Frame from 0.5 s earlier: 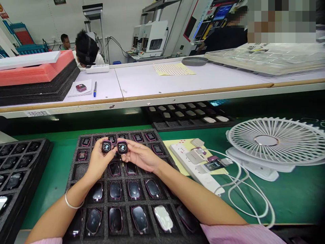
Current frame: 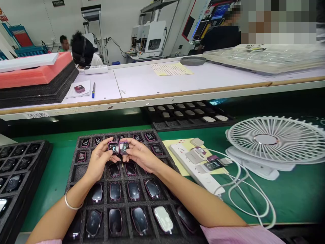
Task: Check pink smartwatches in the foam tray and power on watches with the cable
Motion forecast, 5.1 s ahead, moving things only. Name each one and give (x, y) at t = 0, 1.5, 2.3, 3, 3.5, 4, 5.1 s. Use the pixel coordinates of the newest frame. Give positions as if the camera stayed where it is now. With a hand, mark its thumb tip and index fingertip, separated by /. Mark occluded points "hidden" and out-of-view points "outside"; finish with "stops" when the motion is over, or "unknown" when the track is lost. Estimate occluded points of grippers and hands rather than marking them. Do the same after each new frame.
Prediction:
pink smartwatch: (113, 147) (115, 152) (115, 151) (115, 149) (113, 159) (108, 180) (111, 146)
pink smartwatch: (123, 148) (125, 150) (125, 150) (125, 147) (120, 156) hidden (124, 144)
right hand: (125, 150)/(120, 142) (125, 147)/(121, 144) (124, 153)/(121, 144) (124, 152)/(121, 141) (128, 169)/(116, 147) (174, 236)/(133, 208) (126, 151)/(122, 138)

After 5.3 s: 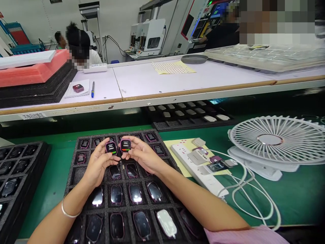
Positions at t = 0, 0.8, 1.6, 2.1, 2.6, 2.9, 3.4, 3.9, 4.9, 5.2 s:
right hand: (127, 153)/(123, 139) (128, 150)/(124, 138) (129, 151)/(124, 138) (129, 151)/(124, 138) (126, 153)/(122, 139) (125, 152)/(123, 143) (126, 154)/(123, 143) (126, 154)/(123, 143) (130, 139)/(121, 139) (130, 140)/(122, 139)

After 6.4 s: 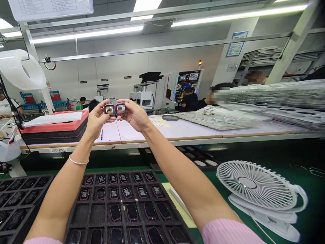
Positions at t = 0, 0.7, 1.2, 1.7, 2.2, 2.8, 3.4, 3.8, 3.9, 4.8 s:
pink smartwatch: (109, 110) (109, 106) (110, 105) (109, 106) (108, 105) (107, 107) (108, 107) (109, 116) (110, 124) (111, 187)
pink smartwatch: (120, 109) (121, 104) (121, 104) (121, 105) (121, 105) (119, 106) (120, 105) (121, 115) (121, 123) (121, 187)
left hand: (111, 116)/(109, 99) (116, 112)/(108, 94) (116, 112)/(109, 95) (115, 112)/(110, 95) (115, 112)/(108, 96) (114, 112)/(108, 96) (114, 112)/(107, 96) (116, 121)/(109, 106) (116, 131)/(110, 115) (114, 193)/(112, 181)
right hand: (124, 103)/(118, 102) (123, 112)/(119, 97) (122, 112)/(119, 97) (122, 112)/(119, 97) (121, 112)/(118, 98) (120, 113)/(117, 98) (120, 113)/(117, 98) (121, 122)/(118, 108) (122, 132)/(118, 117) (121, 192)/(117, 181)

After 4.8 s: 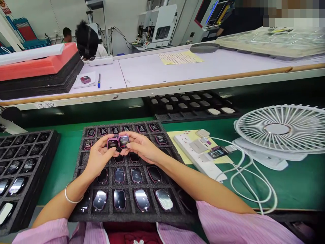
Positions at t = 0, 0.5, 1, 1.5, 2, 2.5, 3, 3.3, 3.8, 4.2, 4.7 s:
pink smartwatch: (112, 143) (113, 144) (111, 146) (113, 150) (89, 154) (88, 157) stops
pink smartwatch: (124, 141) (124, 142) (125, 143) (126, 143) (110, 154) (102, 158) (102, 158) (102, 158) hidden hidden hidden
pink smartwatch: (119, 159) (119, 159) (119, 159) (119, 159) (119, 158) (119, 158) (119, 158) (114, 131) (110, 135) stops
pink smartwatch: (134, 157) (134, 157) (134, 157) (134, 157) (134, 157) (134, 157) (135, 157) (129, 138) (121, 135) (121, 137) (123, 134)
left hand: (117, 147)/(114, 136) (117, 147)/(114, 137) (112, 147)/(111, 138) (114, 146)/(114, 141) (93, 160)/(92, 145) (100, 159)/(101, 147) (120, 161)/(119, 156) (118, 135)/(115, 130) (115, 136)/(113, 129) (117, 139)/(114, 130) (115, 139)/(114, 130)
right hand: (124, 146)/(119, 135) (124, 147)/(120, 137) (126, 149)/(122, 137) (123, 146)/(122, 141) (110, 163)/(105, 150) (110, 156)/(110, 146) (133, 160)/(134, 154) (124, 144)/(127, 140) (125, 139)/(119, 130) (124, 140)/(118, 135) (129, 136)/(120, 131)

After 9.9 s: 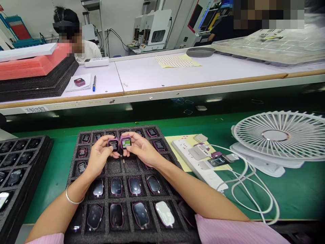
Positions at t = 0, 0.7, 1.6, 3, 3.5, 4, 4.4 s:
pink smartwatch: (114, 145) (115, 146) (115, 146) (96, 154) (108, 138) (110, 141) (110, 141)
pink smartwatch: (126, 142) (127, 144) (126, 144) hidden (127, 135) (126, 139) (125, 139)
left hand: (114, 146)/(114, 138) (113, 142)/(115, 138) (114, 147)/(115, 139) (93, 165)/(91, 137) (110, 145)/(107, 129) (112, 145)/(110, 132) (112, 146)/(110, 133)
right hand: (125, 147)/(122, 136) (126, 139)/(122, 138) (125, 147)/(122, 138) unknown

